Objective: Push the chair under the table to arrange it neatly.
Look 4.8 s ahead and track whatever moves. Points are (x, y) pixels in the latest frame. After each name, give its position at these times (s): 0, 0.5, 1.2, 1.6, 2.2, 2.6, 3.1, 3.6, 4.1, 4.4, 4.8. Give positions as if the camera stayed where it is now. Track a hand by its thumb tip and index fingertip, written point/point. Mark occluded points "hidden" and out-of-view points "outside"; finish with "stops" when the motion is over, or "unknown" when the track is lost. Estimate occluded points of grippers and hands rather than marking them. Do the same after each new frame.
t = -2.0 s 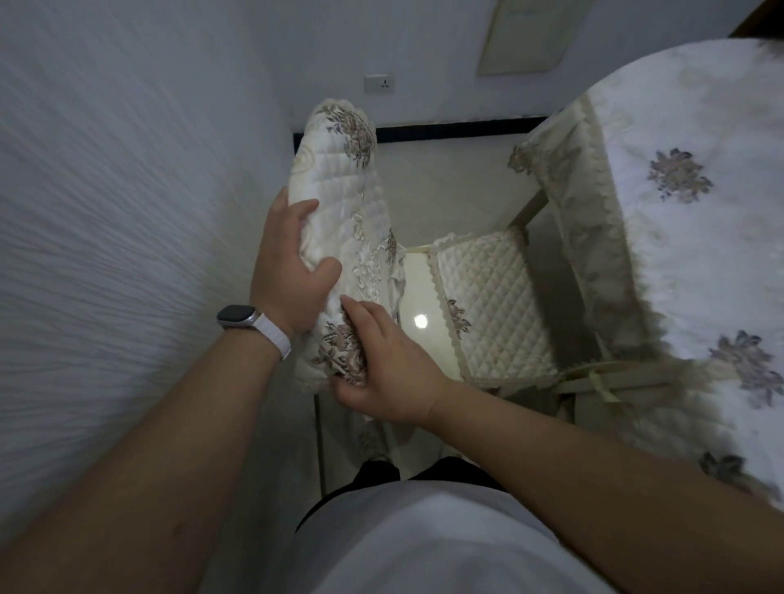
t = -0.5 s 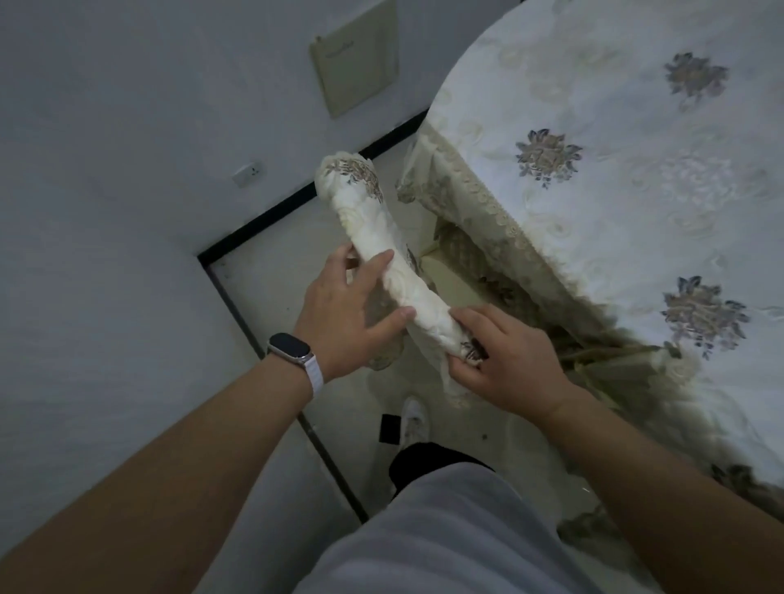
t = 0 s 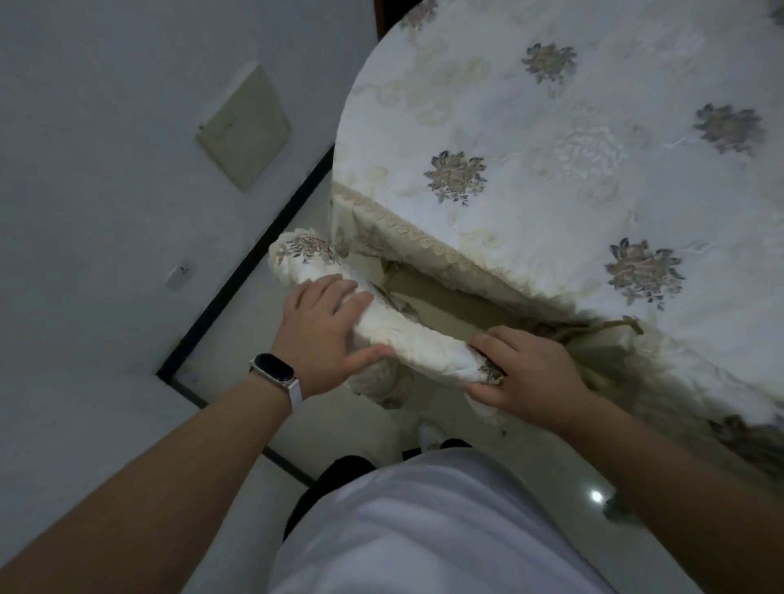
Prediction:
chair with cream quilted cover: (390, 328) (418, 343) (433, 317) (444, 296) (445, 296) (424, 288) (426, 338) (426, 338) hidden hidden hidden
left hand: (390, 343)/(364, 303) (349, 319)/(346, 288) (362, 288)/(360, 264) (390, 259)/(385, 236) (391, 261)/(386, 239) (368, 243)/(374, 223) (265, 191)/(267, 170) (136, 127)/(141, 107) (126, 85)/(135, 71) (159, 17)/(166, 4) outside
right hand: (464, 378)/(473, 342) (415, 365)/(454, 342) (412, 318)/(460, 315) (439, 287)/(484, 282) (442, 289)/(484, 282) (407, 274)/(435, 253) (311, 212)/(332, 190) (176, 130)/(203, 113) (177, 78)/(202, 66) (218, 27)/(239, 19) outside

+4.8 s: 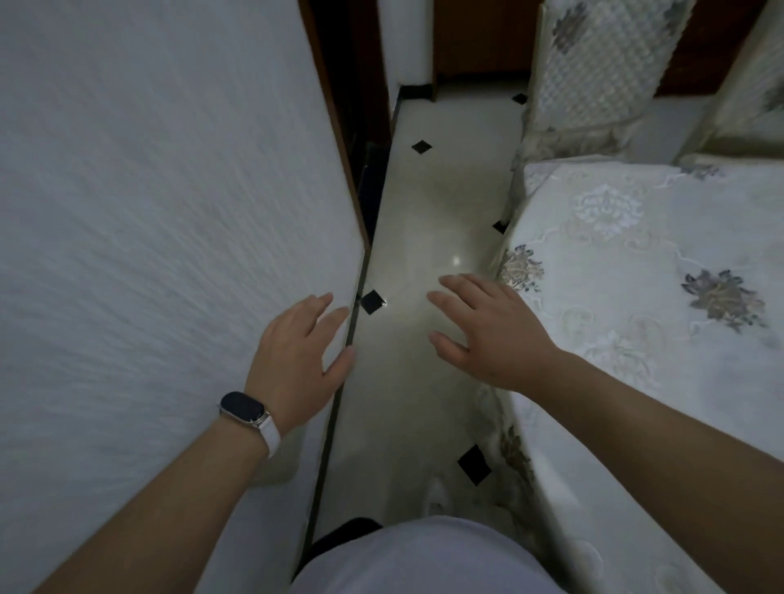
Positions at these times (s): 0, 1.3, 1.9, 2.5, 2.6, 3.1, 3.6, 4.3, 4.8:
left hand: (348, 347)/(339, 313) (457, 73)/(462, 63) outside outside outside outside outside outside outside
right hand: (436, 333)/(438, 298) (500, 76)/(511, 72) outside outside outside outside outside outside outside

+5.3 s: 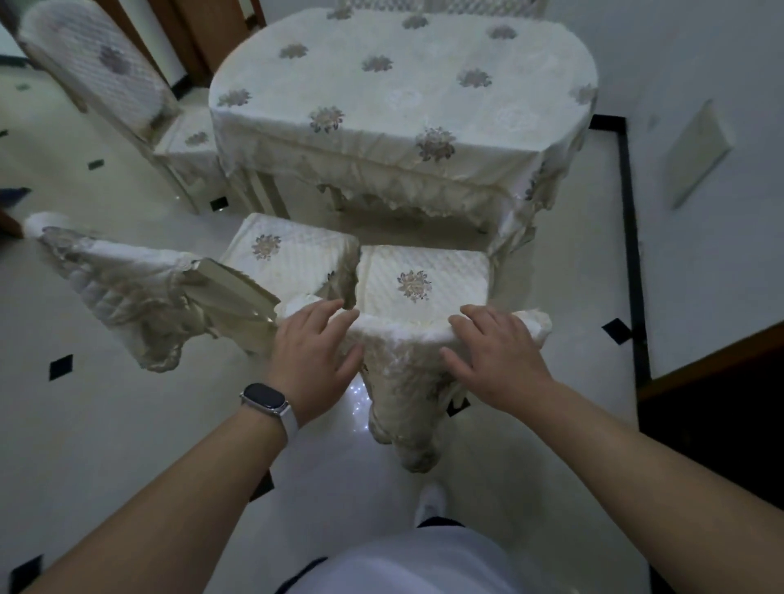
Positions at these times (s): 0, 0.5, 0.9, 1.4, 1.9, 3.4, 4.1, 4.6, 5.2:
chair with cream quilted cover: (410, 333) (420, 334) (403, 327) (380, 305) (383, 283) (435, 225) (432, 221) (432, 222) (422, 225)
left hand: (357, 345)/(349, 319) (389, 338)/(384, 319) (376, 320)/(367, 309) (339, 281)/(336, 272) (337, 242)/(336, 237) (405, 132)/(404, 138) (413, 124)/(409, 126) (421, 121)/(419, 123) (424, 119)/(422, 118)
right hand: (449, 349)/(460, 328) (443, 337)/(462, 324) (421, 322)/(450, 315) (379, 288)/(414, 290) (373, 248)/(408, 253) (436, 135)/(462, 148) (442, 125)/(466, 134) (453, 123)/(473, 125) (460, 127)/(468, 122)

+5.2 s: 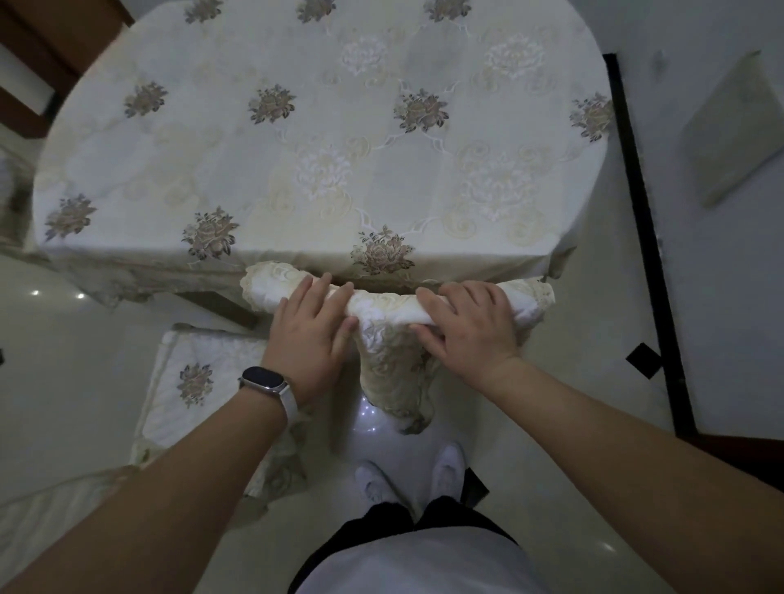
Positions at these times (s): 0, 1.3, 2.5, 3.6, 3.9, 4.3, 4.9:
chair with cream quilted cover: (390, 316) (392, 338) stops
chair with cream quilted cover: (172, 410) (172, 410) (172, 410) (172, 410) outside outside outside
left hand: (349, 317)/(347, 290) outside outside outside outside outside outside
right hand: (416, 316)/(428, 288) outside outside outside outside outside outside

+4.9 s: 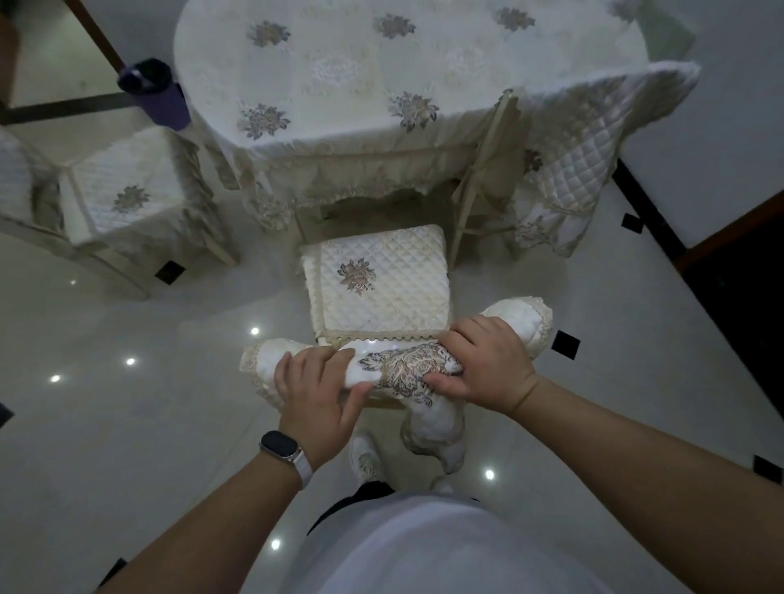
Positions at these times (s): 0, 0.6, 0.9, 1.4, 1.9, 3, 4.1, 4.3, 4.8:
chair with cream quilted cover: (394, 364) (376, 283) (378, 232) (398, 140) (418, 97) (423, 50) outside stops
left hand: (364, 373)/(349, 356) (341, 286)/(330, 279) (343, 235)/(333, 229) (360, 149)/(348, 151) (382, 125)/(370, 127) (382, 116)/(366, 119) (342, 112)/(327, 103) (301, 126)/(287, 113) (52, 207)/(43, 188)
right hand: (424, 363)/(449, 338) (402, 282)/(429, 263) (406, 224)/(433, 213) (418, 136)/(443, 136) (436, 107)/(455, 108) (426, 101)/(444, 103) (391, 106)/(389, 92) (350, 113)/(344, 96) (110, 176)/(108, 150)

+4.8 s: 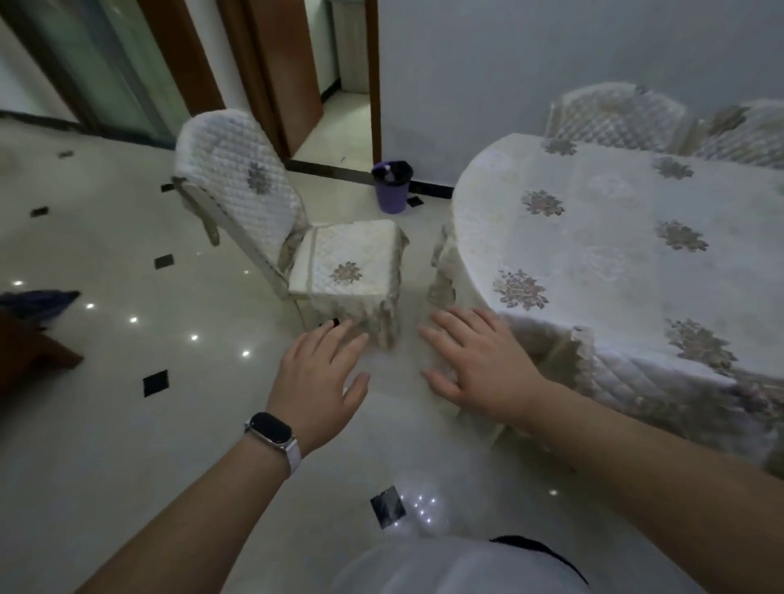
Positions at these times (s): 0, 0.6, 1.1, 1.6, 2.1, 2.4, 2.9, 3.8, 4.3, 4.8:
chair with cream quilted cover: (276, 227) (276, 227) (276, 227) (276, 227) (276, 227) (276, 227) (276, 227) (276, 227) (276, 227) (289, 238)
left hand: (363, 373)/(358, 342) (194, 323)/(189, 302) (143, 214)/(136, 202) (96, 196)/(96, 187) (35, 151)/(41, 144) (68, 136)/(75, 129) (151, 93)/(160, 89) (212, 102)/(228, 103) (192, 117)/(209, 123) (187, 121)/(209, 124)
right hand: (427, 369)/(427, 331) (244, 305)/(244, 281) (185, 199)/(182, 183) (139, 187)/(141, 175) (74, 152)/(89, 142) (103, 140)/(118, 134) (173, 104)/(189, 104) (206, 122)/(224, 126) (178, 129)/(194, 138) (178, 132)/(195, 143)

